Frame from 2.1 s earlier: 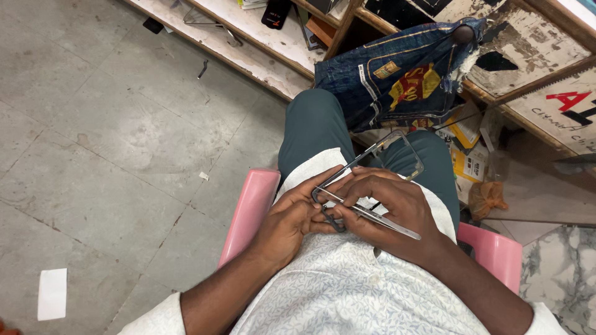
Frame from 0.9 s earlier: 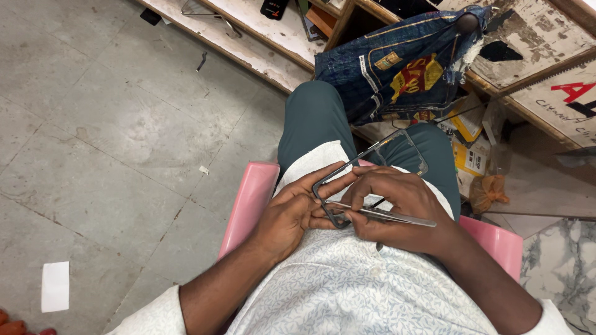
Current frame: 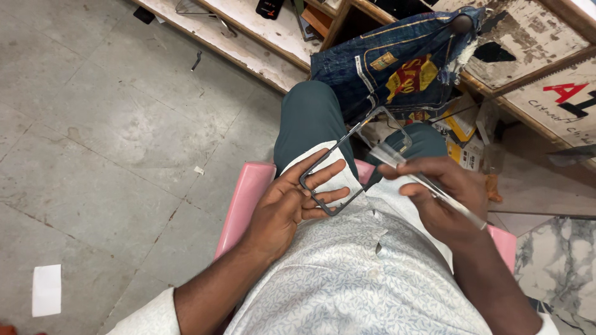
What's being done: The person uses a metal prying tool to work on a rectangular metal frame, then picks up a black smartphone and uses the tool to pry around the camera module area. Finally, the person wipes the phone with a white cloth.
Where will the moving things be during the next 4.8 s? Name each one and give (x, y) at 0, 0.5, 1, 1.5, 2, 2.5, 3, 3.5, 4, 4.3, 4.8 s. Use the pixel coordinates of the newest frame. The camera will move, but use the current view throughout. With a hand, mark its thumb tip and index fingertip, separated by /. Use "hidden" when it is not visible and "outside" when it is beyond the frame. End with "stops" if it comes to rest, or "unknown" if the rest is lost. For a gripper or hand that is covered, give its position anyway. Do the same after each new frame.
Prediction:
dark rectangular phone frame: (356, 161) (361, 159) (377, 161) (398, 165) (402, 159) (377, 163) (375, 167) stops
metal tweezers (prying tool): (433, 189) (457, 147) (477, 143) (508, 138) (545, 143) (459, 138) (452, 141) (451, 138) (447, 141) (451, 142) (437, 146)
left hand: (306, 198)/(325, 153) (306, 197)/(326, 152) (315, 176)/(343, 151) (373, 92)/(441, 101) (374, 94)/(437, 82) (388, 118)/(412, 98) (390, 118)/(411, 109) (392, 122)/(411, 112) (393, 123)/(416, 111) (392, 123)/(414, 110) (358, 89)/(419, 102)
right hand: (399, 184)/(404, 171) (409, 151)/(431, 133) (434, 142)/(453, 128) (456, 140)/(473, 124) (562, 159)/(518, 101) (428, 127)/(434, 105) (424, 128)/(428, 113) (419, 128)/(422, 113) (414, 134)/(419, 117) (419, 129)/(424, 116) (408, 137)/(412, 122)

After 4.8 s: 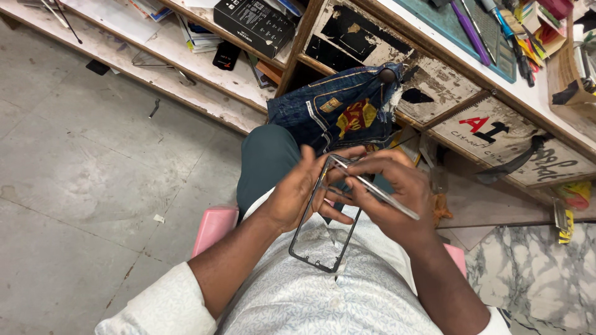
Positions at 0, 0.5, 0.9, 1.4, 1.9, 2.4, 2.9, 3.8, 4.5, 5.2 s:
dark rectangular phone frame: (329, 214) (326, 213) (327, 213) (327, 214) (330, 217) (329, 216) (331, 213) (330, 181) (315, 169) (320, 170)
metal tweezers (prying tool): (376, 190) (358, 215) (355, 229) (348, 255) (349, 255) (352, 249) (377, 231) (391, 192) (378, 199) (382, 196)
left hand: (303, 144)/(360, 149) (267, 144)/(351, 143) (265, 145)/(348, 144) (258, 146)/(344, 139) (258, 147)/(348, 140) (259, 148)/(348, 142) (289, 150)/(356, 152) (295, 140)/(335, 123) (299, 137)/(319, 116) (318, 150)/(328, 129)
right hand: (352, 183)/(353, 169) (336, 213)/(334, 200) (327, 225)/(328, 214) (321, 254)/(320, 246) (324, 256)/(323, 245) (325, 247)/(324, 239) (350, 231)/(352, 220) (359, 199)/(364, 173) (348, 206)/(354, 195) (354, 198)/(358, 190)

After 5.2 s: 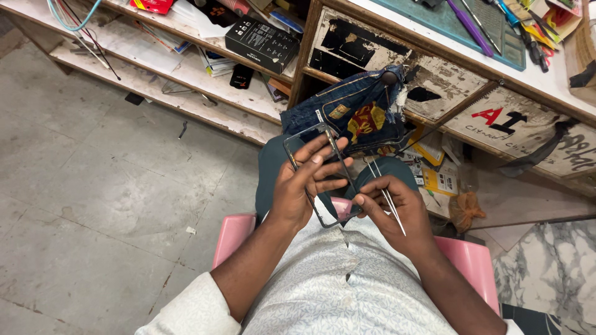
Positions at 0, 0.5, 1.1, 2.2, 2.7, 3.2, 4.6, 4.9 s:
dark rectangular phone frame: (323, 175) (338, 191) (338, 210) stops
metal tweezers (prying tool): (387, 196) (406, 190) (390, 179) (391, 184) (391, 183) (390, 179) (393, 182) (393, 183)
left hand: (318, 156)/(328, 135) (300, 145)/(325, 126) (309, 157)/(339, 148) (311, 158)/(344, 152) (312, 159)/(346, 154) stops
right hand: (360, 200)/(363, 192) (390, 191)/(383, 178) (363, 175)/(362, 157) (364, 179)/(365, 173) (363, 178)/(365, 173) stops

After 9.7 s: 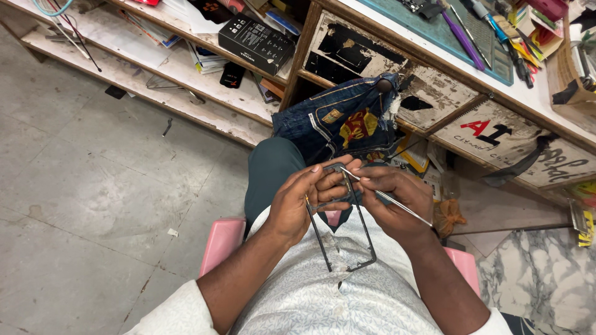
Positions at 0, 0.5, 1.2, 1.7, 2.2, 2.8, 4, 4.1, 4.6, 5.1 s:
metal tweezers (prying tool): (387, 197) (390, 197) (391, 193) (386, 194) (378, 193) (376, 195) (370, 196) stops
right hand: (359, 186)/(364, 182) (362, 188)/(369, 183) (361, 186)/(371, 183) (358, 188)/(365, 184) (351, 187)/(354, 182) (349, 186)/(355, 183) (346, 187)/(350, 182) stops

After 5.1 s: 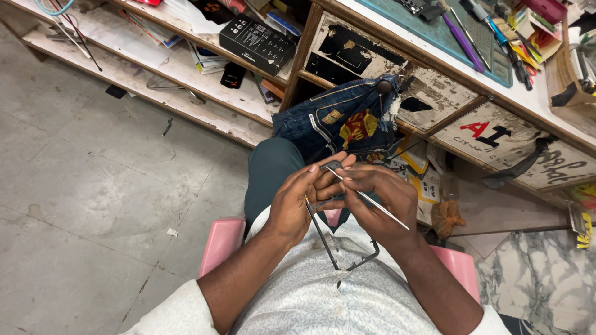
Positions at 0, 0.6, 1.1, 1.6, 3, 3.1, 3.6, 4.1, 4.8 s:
metal tweezers (prying tool): (368, 198) (371, 197) (380, 198) (405, 186) (453, 186) (444, 179) (360, 193) (374, 185) (395, 194)
left hand: (312, 163)/(341, 154) (312, 163)/(341, 154) (308, 159)/(338, 148) (310, 160)/(342, 150) (277, 154)/(345, 146) (279, 156)/(346, 147) (290, 162)/(351, 151) (288, 160)/(348, 149) (275, 152)/(342, 156)
right hand: (346, 187)/(349, 183) (346, 184)/(352, 181) (351, 186)/(359, 180) (382, 182)/(373, 161) (480, 178)/(421, 181) (456, 174)/(417, 177) (340, 180)/(344, 162) (351, 183)/(362, 179) (375, 190)/(370, 191)

